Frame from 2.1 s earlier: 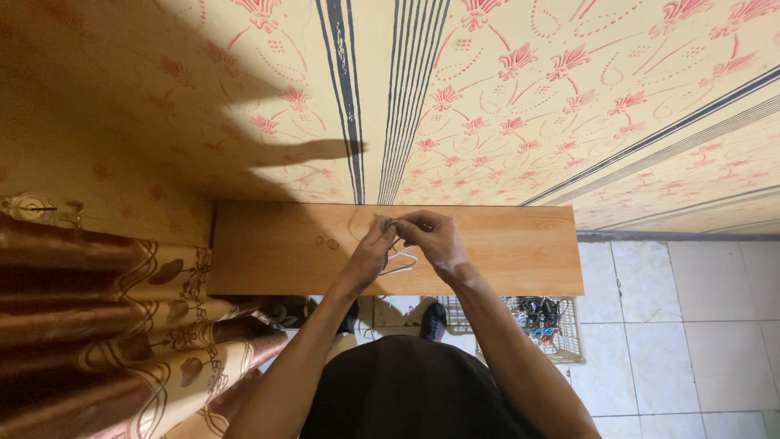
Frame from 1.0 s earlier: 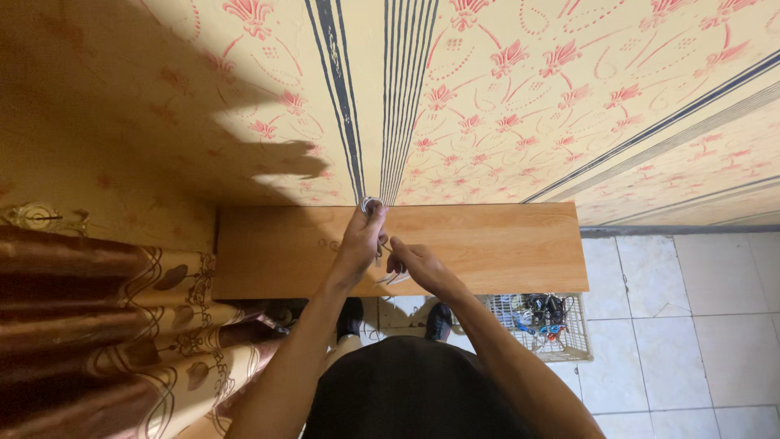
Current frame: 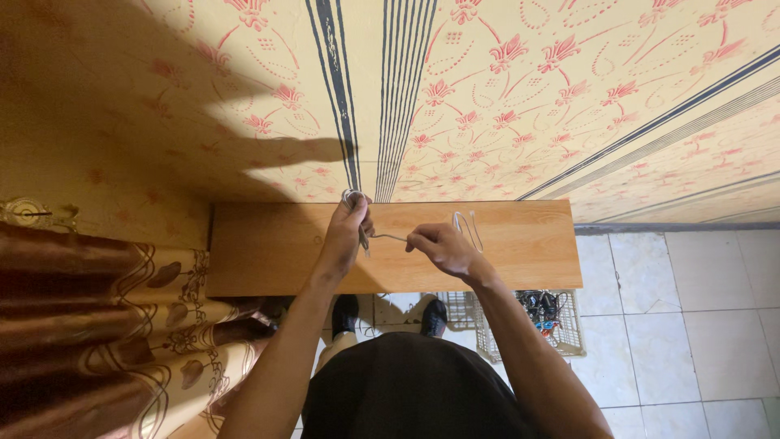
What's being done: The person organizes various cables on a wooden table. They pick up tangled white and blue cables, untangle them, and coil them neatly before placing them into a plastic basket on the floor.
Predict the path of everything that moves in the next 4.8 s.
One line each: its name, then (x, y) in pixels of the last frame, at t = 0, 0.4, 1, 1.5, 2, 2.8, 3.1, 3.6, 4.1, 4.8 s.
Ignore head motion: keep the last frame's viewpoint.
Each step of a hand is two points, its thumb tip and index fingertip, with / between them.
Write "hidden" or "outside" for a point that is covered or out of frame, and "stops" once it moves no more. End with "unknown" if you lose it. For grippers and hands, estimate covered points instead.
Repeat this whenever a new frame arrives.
grey-white cable: (363, 227) (369, 226) (391, 240) (380, 230) (371, 227) (395, 237) (393, 239) (377, 212) (387, 217) (368, 217)
left hand: (364, 198)/(369, 204) (375, 205)/(379, 212) (394, 220)/(408, 222) (375, 202)/(389, 205) (374, 204)/(382, 208) (403, 223)/(408, 233) (395, 222)/(404, 227) (387, 205)/(391, 209) (393, 215)/(396, 212) (377, 213)/(379, 212)
right hand: (409, 237)/(409, 250) (420, 216)/(415, 233) (399, 224)/(393, 224) (392, 234)/(396, 248) (421, 227)/(410, 236) (404, 219)/(404, 219) (401, 218)/(405, 222) (404, 239)/(416, 253) (422, 210)/(405, 221) (404, 215)/(397, 217)

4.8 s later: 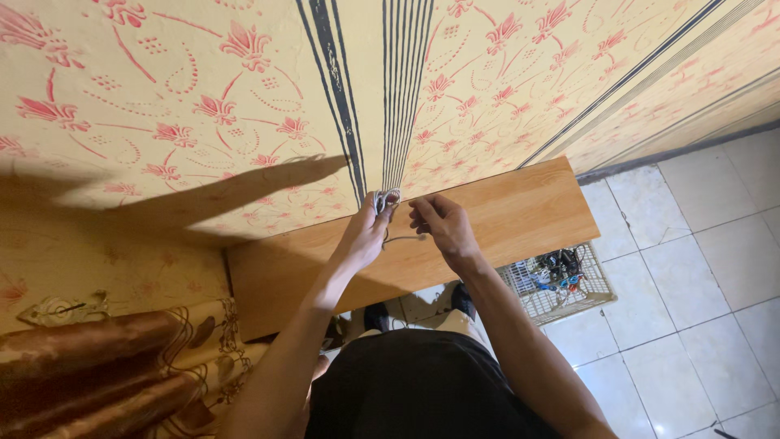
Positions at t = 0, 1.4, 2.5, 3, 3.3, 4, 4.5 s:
grey-white cable: (384, 212) (417, 209) (394, 253) (348, 260) (348, 254) (344, 250) (352, 232)
rubber band: (350, 244) (350, 244) (350, 244) (350, 244) (350, 244) (349, 234) (366, 221)
left hand: (392, 206)/(393, 205) (412, 228)/(414, 182) (393, 259)/(388, 256) (346, 268)/(341, 271) (348, 261)/(343, 263) (344, 257)/(339, 258) (352, 238)/(349, 241)
right hand: (420, 202)/(411, 206) (426, 220)/(422, 214) (395, 239)/(391, 242) (386, 260)/(391, 261) (358, 242)/(363, 240) (357, 240)/(360, 237) (373, 224)/(373, 221)

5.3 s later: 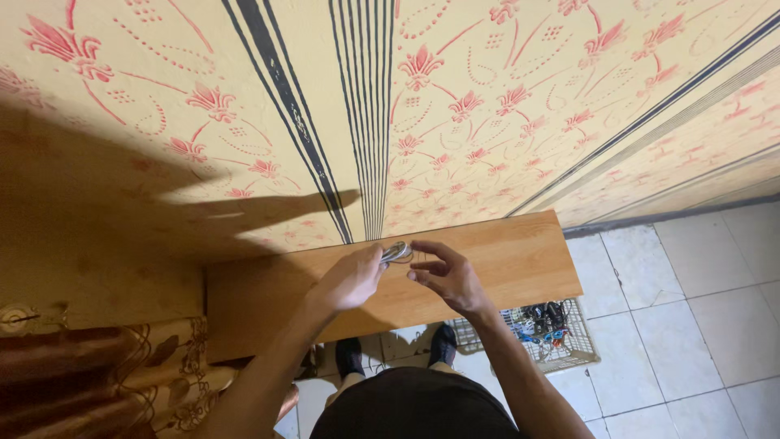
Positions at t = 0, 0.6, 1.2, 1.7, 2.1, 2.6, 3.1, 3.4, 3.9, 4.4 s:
grey-white cable: (394, 254) (410, 260) (386, 235) (401, 241) (407, 265) (404, 253) (390, 238) (387, 237) (397, 234) (404, 261)
rubber band: (411, 261) (411, 256) (411, 251) (413, 261) (416, 259) (418, 258) (410, 256) (404, 255) (408, 245) (413, 269)
left hand: (383, 266)/(376, 261) (396, 273)/(393, 268) (384, 235)/(392, 250) (396, 252)/(394, 256) (397, 278)/(391, 273) (409, 265)/(405, 264) (383, 233)/(397, 246) (384, 229)/(398, 242) (400, 242)/(401, 235) (383, 273)/(393, 254)
right hand: (413, 275)/(417, 245) (403, 279)/(399, 263) (465, 234)/(461, 270) (429, 238)/(407, 231) (397, 280)/(390, 260) (409, 265)/(420, 246) (391, 263)/(397, 263) (421, 251)/(422, 274) (424, 240)/(404, 222) (428, 262)/(403, 241)

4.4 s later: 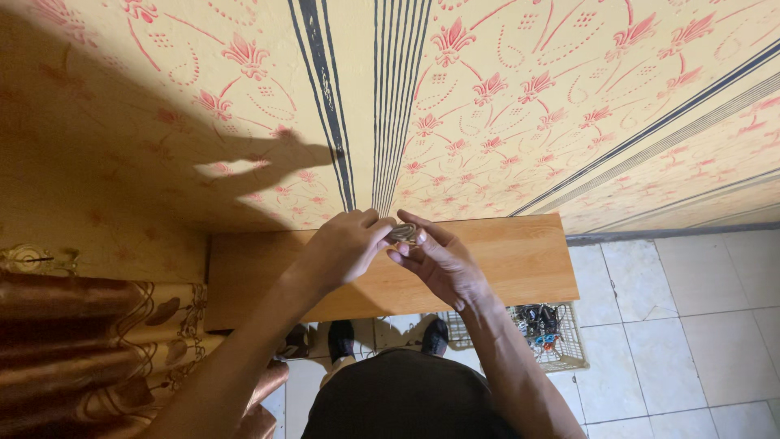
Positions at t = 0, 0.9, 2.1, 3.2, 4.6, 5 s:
grey-white cable: (400, 234) (390, 226) (380, 230) (396, 230) (424, 235) (485, 274)
left hand: (379, 244)/(390, 227) (387, 229)/(394, 227) (371, 212)/(392, 211) (404, 234)/(412, 233) (428, 244)/(426, 223) (480, 296)/(475, 270)
right hand: (423, 235)/(401, 216) (413, 225)/(414, 209) (395, 238)/(394, 238) (413, 213)/(407, 207) (422, 261)/(430, 254) (475, 289)/(483, 288)

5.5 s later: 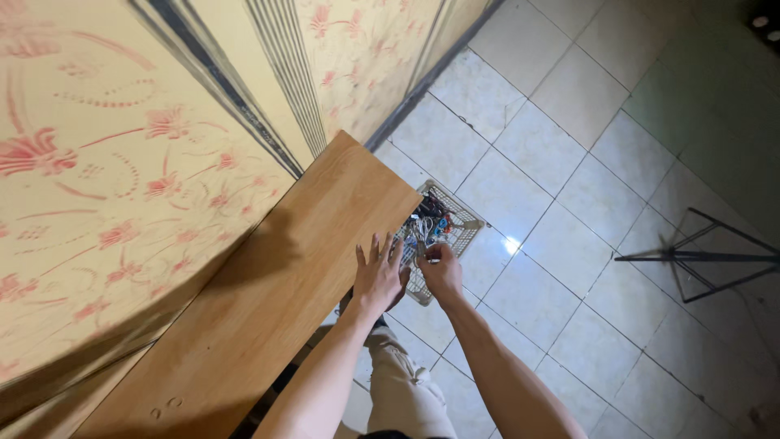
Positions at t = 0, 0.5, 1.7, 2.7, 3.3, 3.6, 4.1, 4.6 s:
grey-white cable: (423, 244) (463, 251) hidden hidden hidden hidden hidden hidden
white USB cable: hidden hidden hidden hidden (319, 310) (313, 364) outside outside
left hand: (400, 269)/(398, 239) (440, 265)/(453, 243) (362, 320)/(344, 297) (350, 309)/(338, 299) (332, 328)/(327, 317) (313, 374)/(313, 376) outside outside
right hand: (419, 259)/(429, 253) (463, 259)/(473, 254) (366, 301)/(361, 278) (347, 290)/(342, 277) (333, 321)/(340, 320) (314, 344)/(329, 344) (266, 371)/(270, 362) (176, 394)/(177, 391)

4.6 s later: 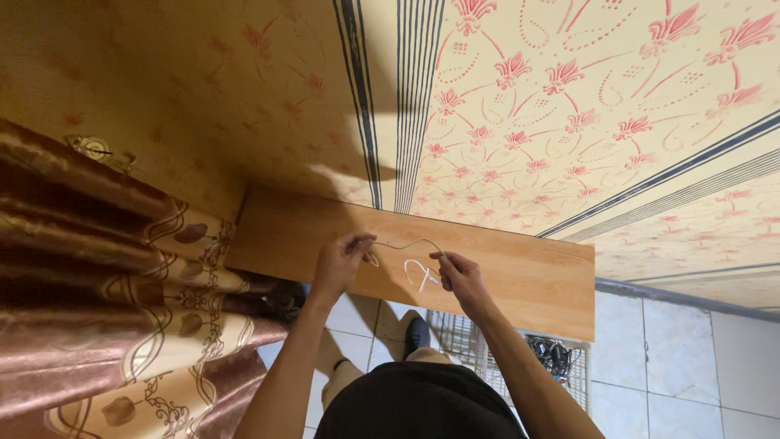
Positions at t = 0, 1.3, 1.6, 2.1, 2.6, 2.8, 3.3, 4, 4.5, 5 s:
white USB cable: (417, 262) (409, 220) (415, 209) (412, 224) (408, 213) (400, 205) (402, 239) (411, 243) (394, 225) (401, 234)
left hand: (371, 240)/(376, 238) (404, 202)/(408, 202) (418, 208)/(426, 204) (401, 177)/(420, 175) (402, 186)/(418, 205) (395, 187)/(411, 203) (411, 213)/(404, 211) (412, 211)/(422, 221) (388, 192)/(389, 198) (414, 248)/(407, 229)
right hand: (442, 258)/(432, 258) (426, 220)/(417, 220) (430, 208)/(418, 200) (422, 223)/(415, 218) (403, 224)/(406, 231) (396, 229)/(403, 249) (429, 215)/(413, 218) (414, 216)/(417, 215) (421, 232)/(413, 247) (412, 228)/(400, 227)

